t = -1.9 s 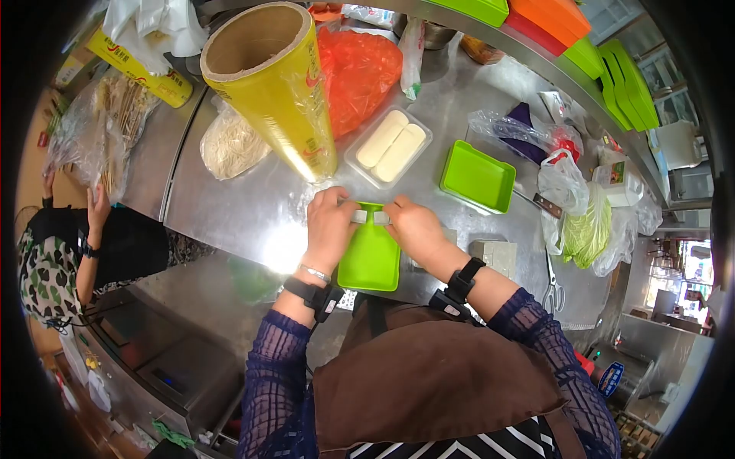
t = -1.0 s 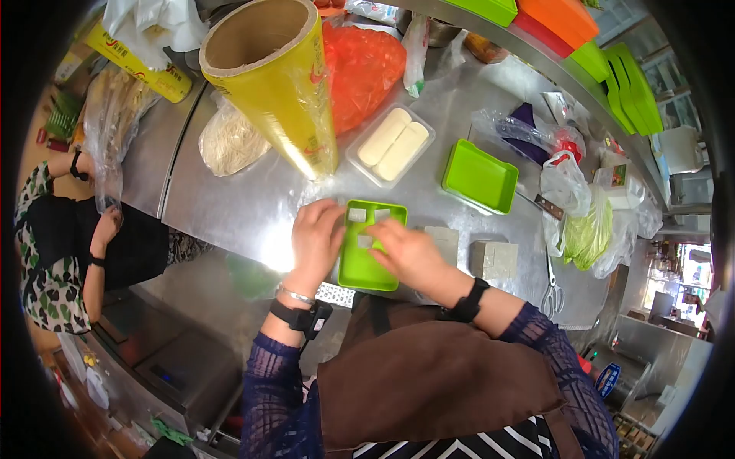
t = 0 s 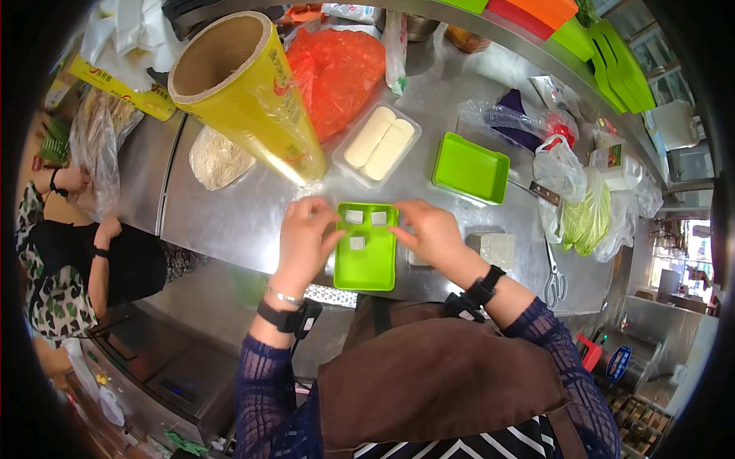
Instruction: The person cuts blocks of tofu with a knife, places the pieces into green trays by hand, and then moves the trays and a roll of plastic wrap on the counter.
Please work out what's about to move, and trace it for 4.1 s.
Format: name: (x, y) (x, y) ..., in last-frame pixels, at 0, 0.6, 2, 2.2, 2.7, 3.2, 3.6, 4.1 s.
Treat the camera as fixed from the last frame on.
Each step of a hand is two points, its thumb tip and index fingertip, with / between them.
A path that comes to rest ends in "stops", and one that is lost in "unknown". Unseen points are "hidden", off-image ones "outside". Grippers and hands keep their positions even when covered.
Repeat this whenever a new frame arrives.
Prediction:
tofu cube: hidden hidden (443, 237) (389, 242) (377, 235) stops
left hand: (341, 239)/(339, 220) (348, 244)/(354, 227) (346, 251)/(345, 227) (350, 246)/(351, 225) stops
right hand: (395, 227)/(398, 208) (470, 237)/(463, 217) (443, 248)/(448, 227) (395, 252)/(390, 236) (382, 244)/(377, 233) (385, 247)/(380, 235) (389, 231)/(382, 213) (382, 226)/(385, 214)

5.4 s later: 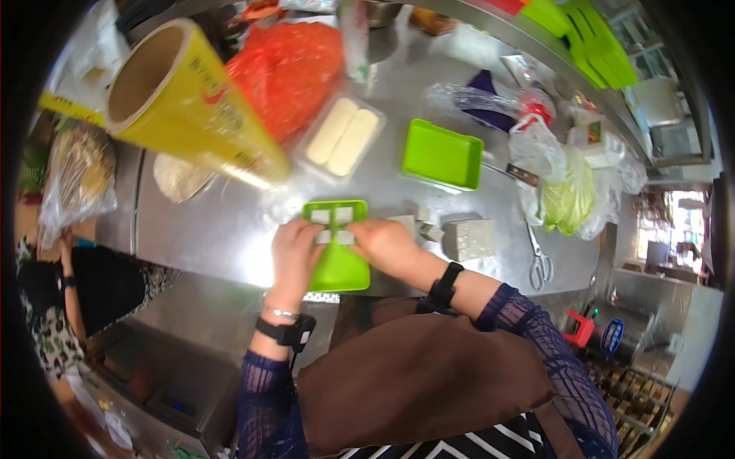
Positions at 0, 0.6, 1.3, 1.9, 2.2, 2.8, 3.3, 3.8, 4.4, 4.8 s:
tofu cube: hidden (423, 214) (372, 239) (325, 261) stops
tofu cube: hidden hidden (462, 242) (349, 260) stops
tofu cube: hidden hidden hidden hidden hidden hidden (406, 248) (426, 248) (369, 265) (319, 278)
left hand: (319, 248)/(320, 228) (403, 263)/(411, 245) (405, 251)/(419, 230) (323, 268)/(324, 252) (323, 267)/(325, 251) (320, 271)/(314, 250) (326, 267)/(324, 250) (326, 267)/(326, 255) (304, 282)/(303, 271) (301, 283)/(300, 274)
right hand: (353, 248)/(352, 231) (443, 237)/(426, 226) (464, 253)/(463, 230) (352, 269)/(350, 256) (351, 266)/(348, 255) (378, 261)/(383, 242) (406, 247)/(414, 228) (424, 257)/(433, 229) (326, 291)/(315, 282) (330, 293)/(324, 280)

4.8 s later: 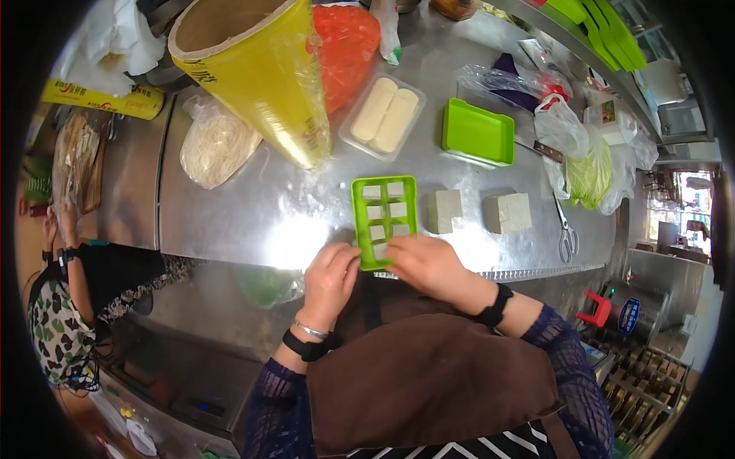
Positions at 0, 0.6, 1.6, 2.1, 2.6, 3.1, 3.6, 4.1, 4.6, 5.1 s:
green plastic tray: (386, 223) (386, 223) (386, 223) (386, 223) (386, 223) (389, 221) (409, 220) (388, 222) stops
green plastic tray: (479, 133) (479, 133) (479, 133) (479, 133) (479, 133) (479, 133) (479, 133) (492, 159) stops
tofu cube: hidden (454, 216) (469, 224) (407, 251) stops
tofu cube: hidden hidden hidden hidden hidden hidden (459, 196) (459, 196) (486, 170) (468, 147)
left hand: (356, 261)/(356, 251) (379, 265)/(377, 247) (377, 261)/(378, 244) (371, 263)/(373, 246) (371, 261)/(373, 246) (368, 264)/(365, 243) (422, 241)/(426, 222) (454, 227)/(434, 194) (450, 226)/(425, 192) (453, 231)/(423, 197)
right hand: (392, 267)/(387, 253) (449, 218)/(460, 208) (471, 237)/(477, 215) (412, 263)/(411, 245) (408, 263)/(407, 243) (456, 242)/(465, 230) (499, 174)/(501, 153) (493, 190)/(492, 179) (489, 181)/(483, 166) (473, 156)/(468, 142)

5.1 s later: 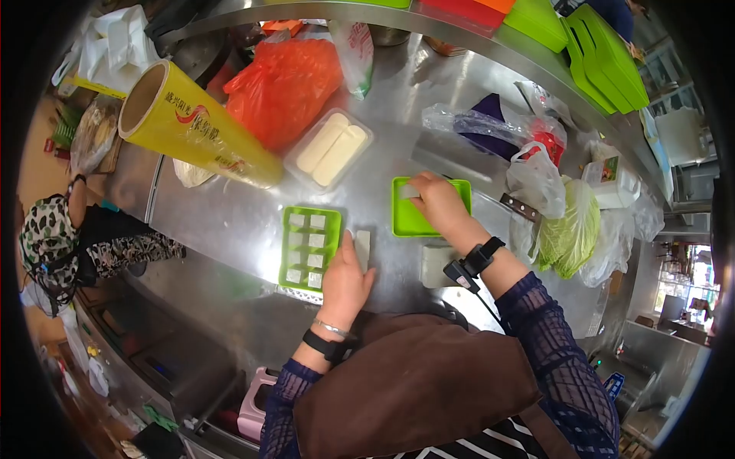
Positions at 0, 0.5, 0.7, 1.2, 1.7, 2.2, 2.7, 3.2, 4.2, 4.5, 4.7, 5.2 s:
tofu cube: (363, 238) (365, 235) (403, 220) (428, 191) (430, 191) (430, 191) (430, 191) (430, 191) (430, 191) (412, 189) stops
tofu cube: hidden (362, 251) (362, 251) (362, 251) (360, 251) (443, 211) (451, 195) (454, 190) (454, 190) (454, 190) (454, 190) (439, 189)
tofu cube: hidden (362, 265) (362, 265) (362, 265) (362, 265) (362, 265) (362, 265) (396, 243) (462, 198) (444, 195) (444, 195) hidden
left hand: (372, 271)/(345, 233) (370, 277)/(341, 239) (369, 279)/(341, 239) (368, 277)/(345, 239) (368, 279)/(339, 240) (372, 279)/(353, 244) (369, 275)/(359, 250) (352, 297)/(330, 256) (383, 219)/(387, 191) (406, 201)/(411, 179) stops
right hand: (414, 201)/(410, 185) (377, 238)/(367, 233) (413, 228)/(404, 213) (433, 202)/(431, 186) (366, 249)/(353, 244) (444, 224)/(442, 205) (450, 204)/(452, 184) (367, 268)/(356, 265) (464, 209)/(463, 188) (450, 206)/(445, 186) (451, 199)/(446, 191) (437, 200)/(435, 190)

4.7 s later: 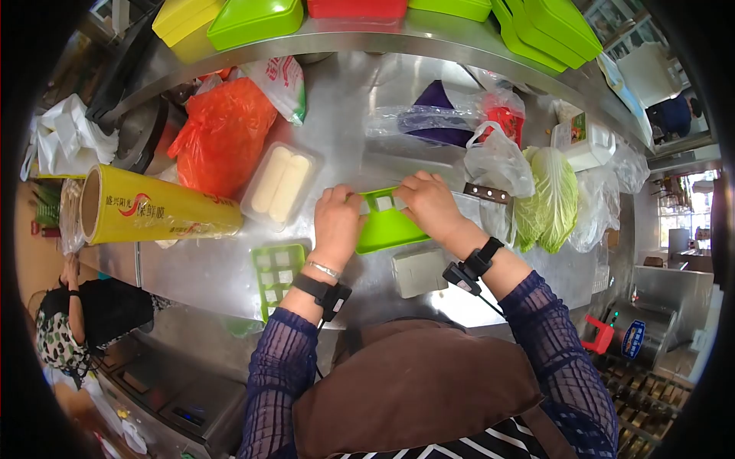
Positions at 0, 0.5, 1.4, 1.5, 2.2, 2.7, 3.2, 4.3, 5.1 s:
tofu cube: (364, 207) (364, 208) (385, 205) stops
tofu cube: (385, 202) (383, 205) (401, 203) stops
tofu cube: (400, 203) hidden hidden hidden (418, 202) stops
tofu cube: hidden hidden hidden hidden hidden hidden (412, 265) (367, 232) (367, 232)
left hand: (361, 219)/(360, 199) (361, 220)/(360, 200) (380, 216)/(380, 195) (379, 216)/(378, 197) (361, 229)/(354, 197) (383, 286)/(388, 260) (391, 280)/(413, 258) (363, 241)/(365, 225) (364, 246)/(364, 228)
right hand: (407, 206)/(400, 200) (393, 211)/(387, 201) (408, 214)/(401, 196) (408, 213)/(400, 196) (425, 212)/(416, 193) (446, 244)/(437, 220) (450, 267)/(431, 249) (394, 240)/(397, 225) (415, 242)/(416, 219)

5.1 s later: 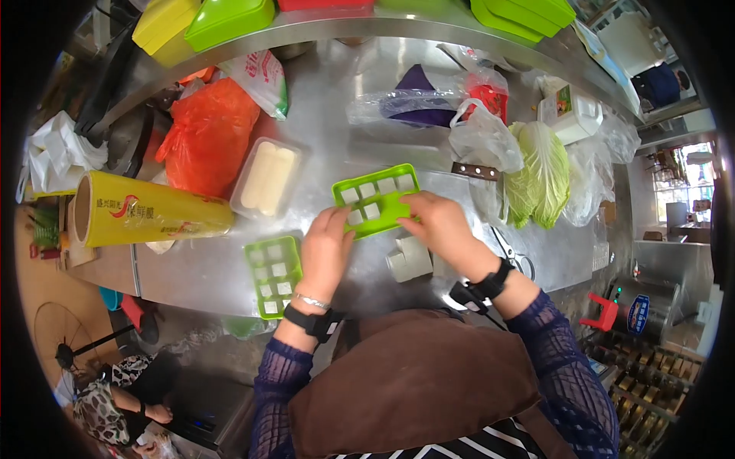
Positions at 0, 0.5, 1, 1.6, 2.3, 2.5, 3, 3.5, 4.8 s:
tofu cube: hidden (401, 268) (398, 240) (393, 204) (392, 205) (393, 212) (390, 206) stops
tofu cube: hidden (439, 261) (426, 230) (413, 203) (410, 203) (412, 205) (410, 204) stops
left hand: (353, 232)/(351, 213) (402, 281)/(400, 240) (420, 254)/(419, 223) (389, 213)/(390, 197) (391, 217)/(389, 196) (394, 227)/(396, 203) (395, 222)/(389, 198) (390, 220)/(387, 199) (340, 280)/(337, 266)
right hand: (404, 223)/(403, 200) (436, 279)/(433, 245) (414, 247)/(418, 218) (415, 214)/(417, 196) (409, 216)/(415, 201) (410, 217)/(419, 202) (409, 217)/(414, 200) (404, 213)/(419, 205) (436, 236)/(436, 218)

